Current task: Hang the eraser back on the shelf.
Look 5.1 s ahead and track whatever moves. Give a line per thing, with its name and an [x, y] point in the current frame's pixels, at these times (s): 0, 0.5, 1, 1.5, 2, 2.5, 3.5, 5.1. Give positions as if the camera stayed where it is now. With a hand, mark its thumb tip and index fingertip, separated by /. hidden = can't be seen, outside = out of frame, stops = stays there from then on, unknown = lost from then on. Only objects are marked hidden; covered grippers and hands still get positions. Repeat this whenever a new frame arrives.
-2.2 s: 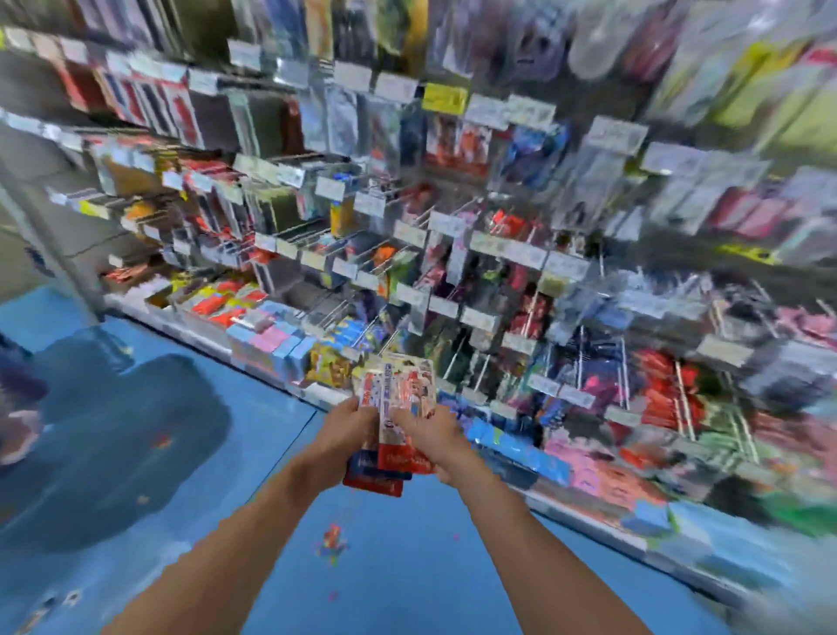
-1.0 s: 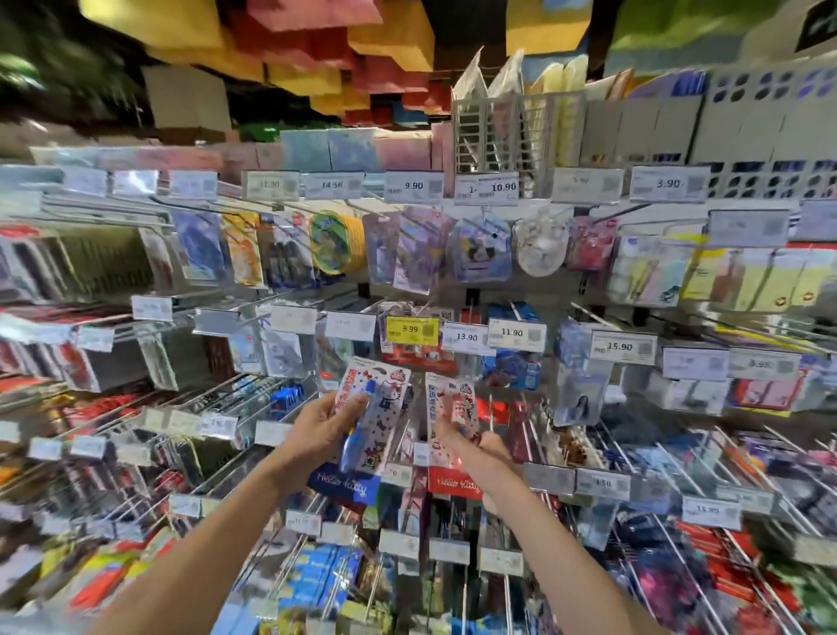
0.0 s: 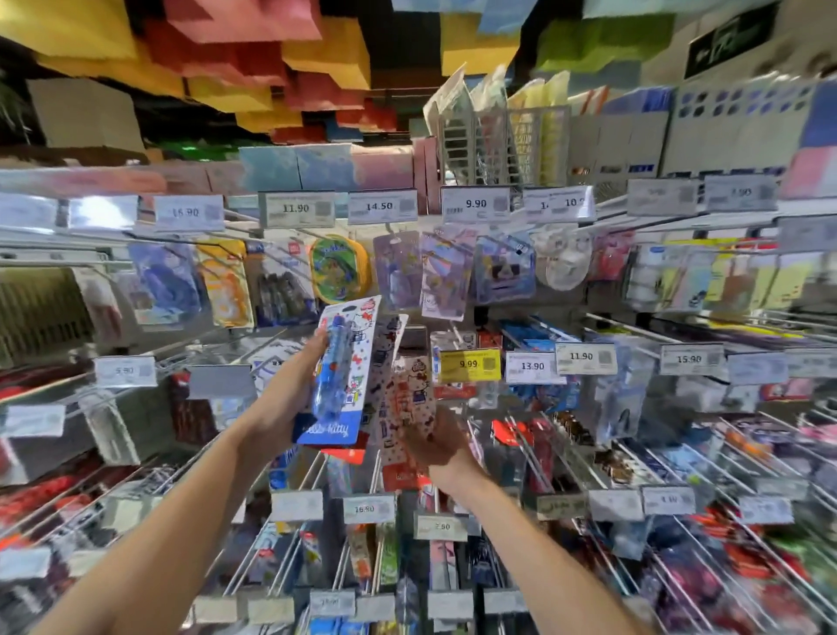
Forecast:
red Hello Kitty eraser pack: [408, 423] [408, 407] [414, 375] hidden hidden hidden hidden hidden
blue Hello Kitty eraser pack: [340, 372] [332, 372] [341, 377] [362, 374] [420, 424] [423, 434] [414, 404] hidden
red Hello Kitty eraser pack: [375, 397] [371, 383] [384, 378] [405, 348] [353, 367] [345, 350] [355, 352] [407, 417]
left hand: [329, 331]/[347, 333] [324, 326]/[344, 338] [337, 346]/[368, 359] [350, 340]/[373, 353] [327, 330]/[353, 325] [327, 338]/[350, 313] [355, 364]/[356, 319] [360, 391]/[371, 335]
right hand: [397, 429]/[407, 425] [398, 401]/[432, 381] [416, 413]/[414, 424] [386, 401]/[404, 423] [446, 445]/[449, 451] [449, 454]/[449, 460] [425, 407]/[433, 420] [399, 433]/[418, 407]

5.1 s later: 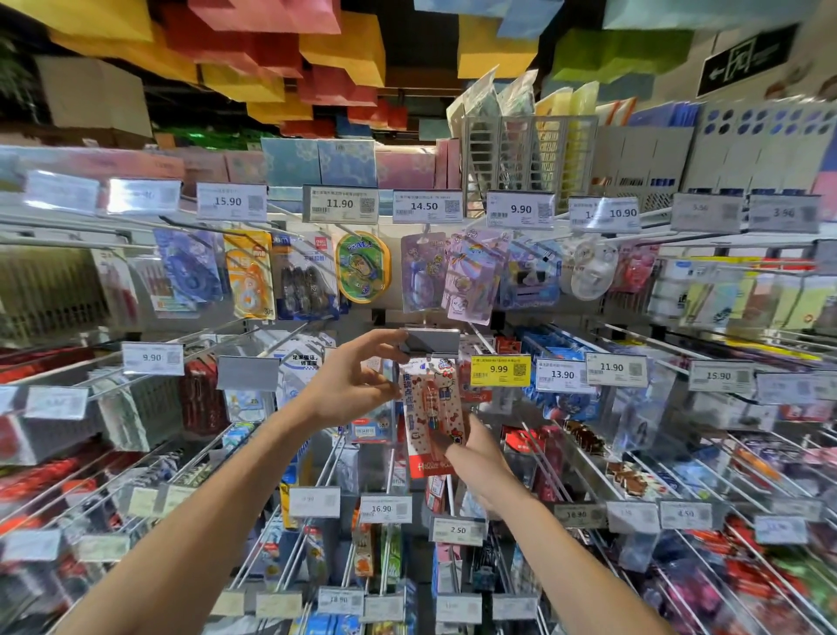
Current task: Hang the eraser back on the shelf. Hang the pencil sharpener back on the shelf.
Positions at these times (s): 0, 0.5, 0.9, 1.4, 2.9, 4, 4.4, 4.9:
red Hello Kitty eraser pack: [433, 419] [425, 400] [425, 392] [425, 392] hidden hidden hidden hidden
left hand: [391, 391]/[405, 335] [392, 391]/[405, 343] [408, 476]/[421, 461] outside/[587, 611] unknown
right hand: [424, 434]/[442, 409] [428, 411]/[448, 395] [448, 476]/[458, 449] outside unknown

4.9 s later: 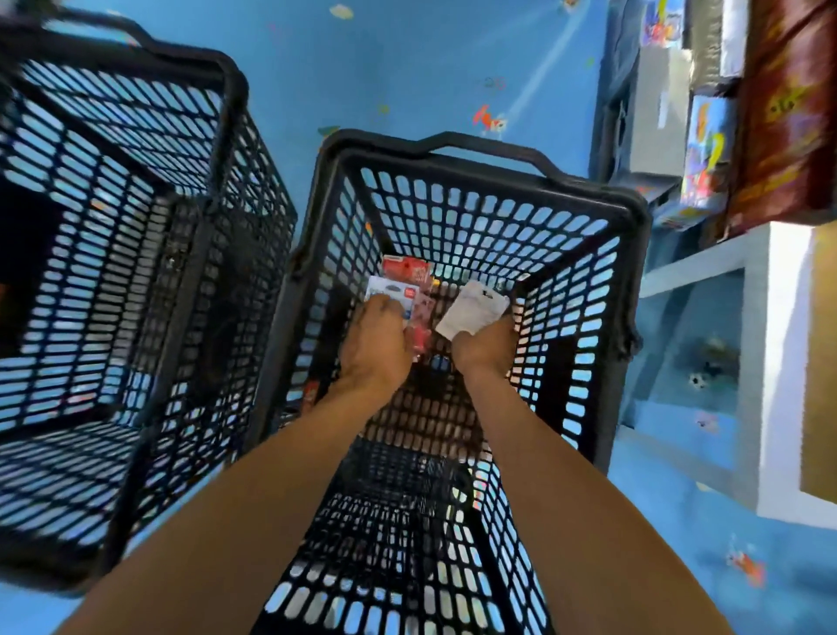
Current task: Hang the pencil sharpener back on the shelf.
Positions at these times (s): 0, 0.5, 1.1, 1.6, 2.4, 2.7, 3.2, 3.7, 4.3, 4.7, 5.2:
blue pencil sharpener pack: [472, 312] [451, 303] [476, 334] [472, 324] [371, 431] outside outside hidden hidden hidden hidden
pink pencil sharpener pack: [420, 325] hidden hidden [426, 342] [347, 386] [191, 567] outside hidden hidden hidden hidden
blue pencil sharpener pack: [391, 302] [402, 313] hidden hidden [381, 476] outside outside hidden hidden hidden hidden
left hand: [409, 328]/[398, 319] [407, 345]/[399, 319] [441, 380]/[438, 349] [422, 345]/[428, 348] [366, 405]/[386, 405] outside outside unknown
right hand: [462, 336]/[499, 319] [450, 320]/[457, 336] [449, 351]/[450, 347] [467, 345]/[460, 341] [397, 451]/[361, 435] outside outside unknown

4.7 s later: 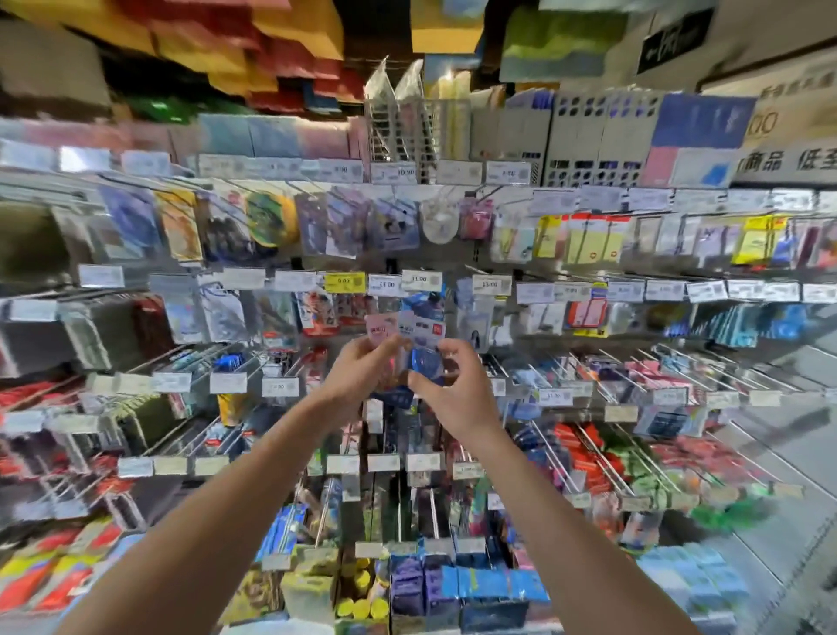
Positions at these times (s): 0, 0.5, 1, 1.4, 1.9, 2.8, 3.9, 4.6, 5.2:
blue pencil sharpener pack: [422, 352] [444, 261] [512, 240] [516, 216] [506, 201] [493, 206] hidden hidden hidden
pink pencil sharpener pack: [383, 335] [414, 254] [477, 234] [491, 221] [488, 217] [467, 245] [504, 228] [499, 208] [489, 211]
blue pencil sharpener pack: [395, 391] [421, 301] [465, 265] [498, 237] [494, 234] [476, 258] [458, 250] [452, 240] [464, 247]
left hand: [403, 332]/[408, 355] [424, 241]/[429, 265] [471, 215]/[490, 230] [490, 204]/[491, 222] [485, 200]/[469, 220] [466, 228]/[461, 248] [487, 218]/[493, 179] [468, 218]/[491, 153] [471, 224]/[485, 169]
right hand: [408, 374]/[432, 352] [439, 271]/[457, 258] [506, 251]/[526, 238] [504, 233]/[522, 220] [500, 229]/[512, 225] [503, 226]/[499, 256] [507, 241]/[509, 232] [503, 212]/[508, 222] [490, 220]/[501, 225]

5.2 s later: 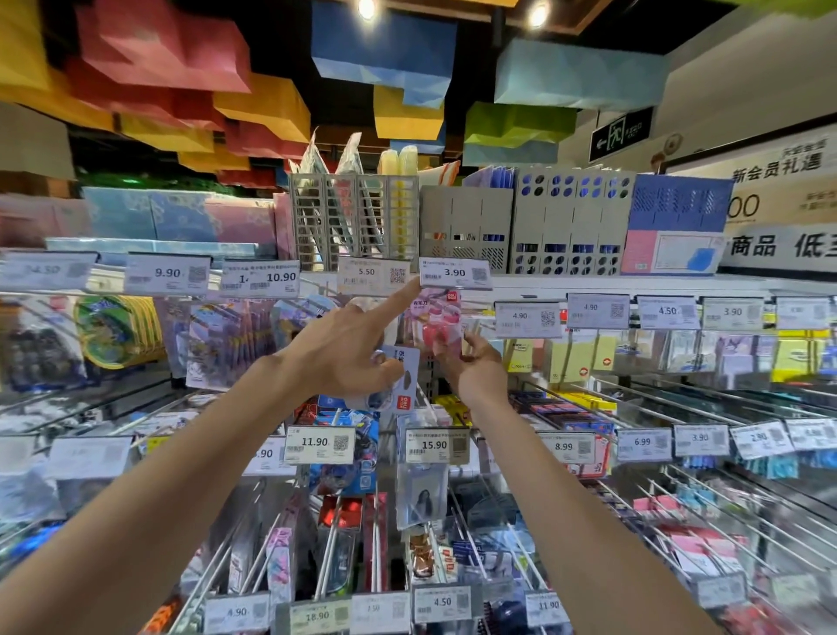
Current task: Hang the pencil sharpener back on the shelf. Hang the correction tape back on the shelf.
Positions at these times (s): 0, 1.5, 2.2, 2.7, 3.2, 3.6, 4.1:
blue pencil sharpener pack: [394, 381] [440, 325] [432, 324] [432, 324] [432, 324] hidden hidden
left hand: [396, 355]/[416, 269] [430, 342]/[427, 268] [413, 401]/[417, 359] [449, 492]/[456, 474] outside unknown
right hand: [435, 336]/[454, 338] [459, 340]/[458, 349] [449, 387]/[456, 388] [487, 491]/[490, 479] outside unknown

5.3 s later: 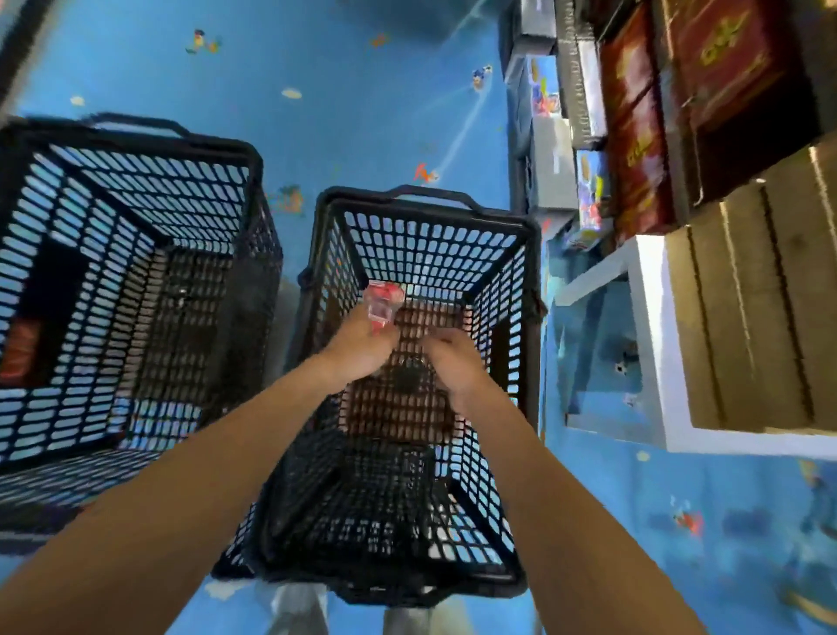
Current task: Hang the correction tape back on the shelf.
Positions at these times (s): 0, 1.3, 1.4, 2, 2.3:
bunch of clear red-topped correction tape packs: [381, 308] [394, 337] [392, 346] [410, 581] outside
left hand: [397, 331]/[398, 328] [411, 359]/[398, 335] [412, 374]/[408, 347] outside/[467, 567] outside
right hand: [419, 340]/[426, 336] [416, 345]/[397, 348] [416, 357]/[398, 358] [429, 597]/[421, 608] outside

